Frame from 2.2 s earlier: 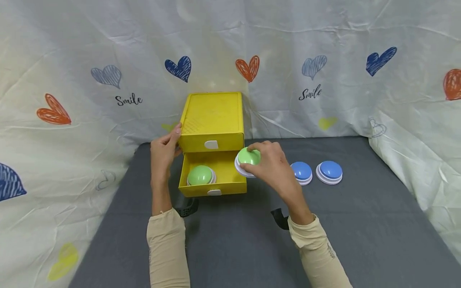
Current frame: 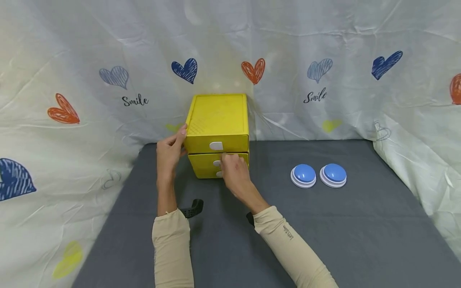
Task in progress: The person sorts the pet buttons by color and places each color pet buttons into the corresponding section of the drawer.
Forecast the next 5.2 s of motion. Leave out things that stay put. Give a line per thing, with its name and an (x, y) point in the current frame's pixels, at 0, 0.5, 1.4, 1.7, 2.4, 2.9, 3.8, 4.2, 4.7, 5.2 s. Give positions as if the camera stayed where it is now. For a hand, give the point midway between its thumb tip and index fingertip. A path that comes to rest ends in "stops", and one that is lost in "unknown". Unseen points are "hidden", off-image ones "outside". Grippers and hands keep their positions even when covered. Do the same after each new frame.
yellow drawer with white handle: (216, 174) (220, 172) (220, 188) stops
right hand: (209, 164) (210, 171) (215, 203) (211, 209) (234, 178) (263, 173) (283, 172) (285, 173) (285, 171) (281, 167)

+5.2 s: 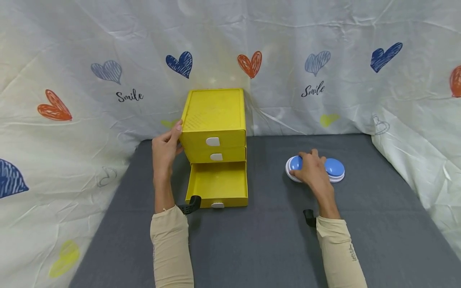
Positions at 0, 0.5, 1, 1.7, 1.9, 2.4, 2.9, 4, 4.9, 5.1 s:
blue pet button: (297, 167) (293, 168) (278, 170) (247, 173) (237, 174) (219, 179) (206, 185) (204, 190) stops
right hand: (279, 163) (274, 163) (260, 165) (229, 168) (219, 170) (200, 176) (188, 182) (189, 183) (233, 163) (245, 160)

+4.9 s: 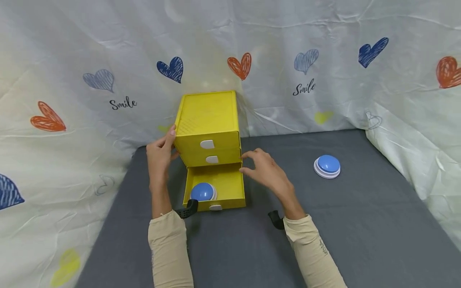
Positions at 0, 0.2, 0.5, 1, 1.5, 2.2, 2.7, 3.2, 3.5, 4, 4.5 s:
blue pet button: (327, 166) (327, 166) (327, 166) (326, 166) (325, 166) (325, 166) (326, 167) (322, 164) (310, 166) (293, 167) (276, 169)
right hand: (227, 164) (239, 161) (260, 158) (291, 156) (305, 159) (307, 161) (307, 162) (303, 159) (293, 160) (275, 162) (258, 165)

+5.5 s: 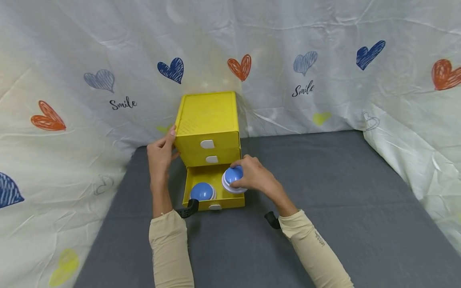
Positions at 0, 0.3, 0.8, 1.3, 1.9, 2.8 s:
blue pet button: (235, 178) (228, 182) (226, 189) (228, 190) (227, 185) (227, 185)
right hand: (218, 176) (210, 180) (212, 190) (209, 185) (208, 209) (207, 195)

